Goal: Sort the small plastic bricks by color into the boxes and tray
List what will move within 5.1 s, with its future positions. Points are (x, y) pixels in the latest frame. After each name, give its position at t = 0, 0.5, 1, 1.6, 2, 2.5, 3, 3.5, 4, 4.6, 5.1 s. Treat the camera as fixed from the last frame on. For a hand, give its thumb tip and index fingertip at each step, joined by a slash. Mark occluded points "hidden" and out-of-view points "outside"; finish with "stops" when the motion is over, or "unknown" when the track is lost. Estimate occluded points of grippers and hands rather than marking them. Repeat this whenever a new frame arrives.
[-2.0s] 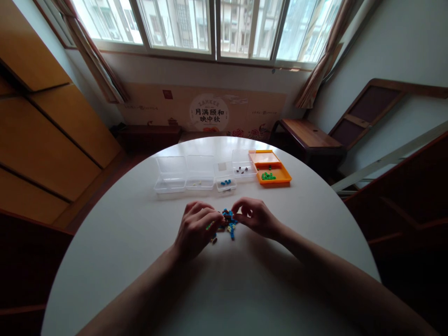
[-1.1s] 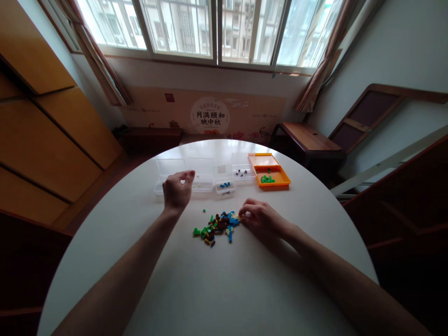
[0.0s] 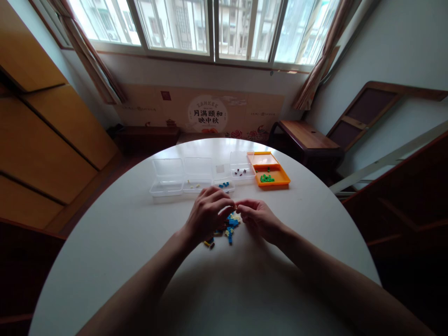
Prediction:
small pale yellow brick: (235, 206) (194, 179) (191, 181) (186, 183) stops
small pale yellow brick: hidden hidden (238, 218) (239, 218) (236, 219) (234, 212) (211, 191) hidden hidden hidden hidden
left hand: (234, 207)/(234, 207) (193, 179)/(193, 178) (206, 187)/(207, 187) (219, 200)/(220, 202) (224, 207)/(223, 209) (234, 214)/(232, 217) (211, 192)/(210, 193) (186, 176)/(186, 172) (216, 196)/(217, 195) (225, 205)/(226, 207) (224, 204)/(224, 206)
right hand: (237, 208)/(234, 208) (237, 211)/(235, 208) (244, 216)/(234, 211) (240, 220)/(237, 217) (240, 218)/(239, 220) (233, 215)/(237, 213) (235, 215)/(233, 212) (239, 220)/(230, 216) (237, 220)/(234, 221) (237, 220)/(233, 221) (242, 222)/(235, 219)

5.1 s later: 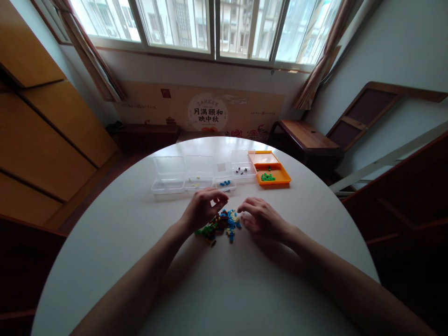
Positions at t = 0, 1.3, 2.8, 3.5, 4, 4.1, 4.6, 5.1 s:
small pale yellow brick: (241, 216) (233, 204) hidden hidden hidden hidden hidden hidden
small blue brick: hidden hidden hidden hidden hidden hidden (237, 216) (237, 207)
left hand: (227, 201)/(228, 203) (233, 203)/(231, 206) (229, 206)/(229, 206) (234, 208)/(231, 210) (197, 176)/(193, 172) (200, 178)/(198, 175) (225, 199)/(225, 201) (238, 212)/(234, 212)
right hand: (245, 219)/(238, 216) (237, 210)/(234, 206) (240, 214)/(239, 216) (237, 210)/(238, 213) (237, 214)/(234, 211) (239, 214)/(233, 210) (239, 215)/(236, 216) (239, 210)/(238, 212)

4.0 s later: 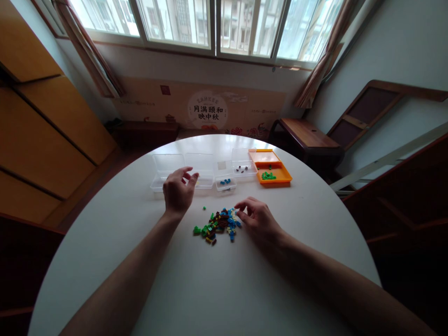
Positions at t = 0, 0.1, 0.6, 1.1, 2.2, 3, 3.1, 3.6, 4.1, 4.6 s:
small blue brick: hidden hidden (238, 216) (237, 206) (225, 183) stops
small blue brick: hidden hidden hidden hidden (238, 220) (239, 212) (239, 211) (225, 179) (228, 182) (228, 182)
left hand: (196, 174)/(193, 170) (200, 176)/(198, 173) (225, 198)/(225, 200) (238, 211)/(234, 212) (222, 176)/(223, 172) (238, 214)/(238, 214) (237, 212)/(237, 214) (224, 180)/(225, 178) (220, 189)/(221, 185) (221, 202)/(222, 200)
right hand: (238, 213)/(235, 211) (240, 213)/(234, 209) (239, 214)/(236, 216) (240, 209)/(239, 211) (240, 224)/(241, 218) (240, 212)/(242, 218) (241, 212)/(241, 216) (244, 221)/(238, 218) (240, 222)/(232, 217) (236, 224)/(232, 222)

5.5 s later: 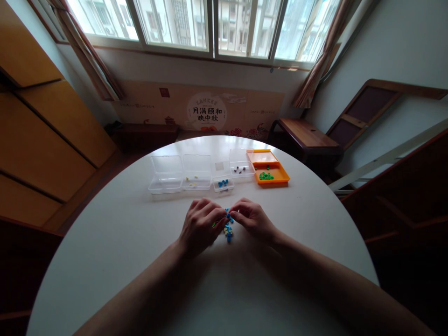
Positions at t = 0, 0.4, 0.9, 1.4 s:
small blue brick: (227, 212) (227, 212) (219, 193) (220, 187)
left hand: (228, 217)/(225, 219) (226, 215)/(226, 215) (218, 194)/(217, 194) (216, 185)/(216, 182)

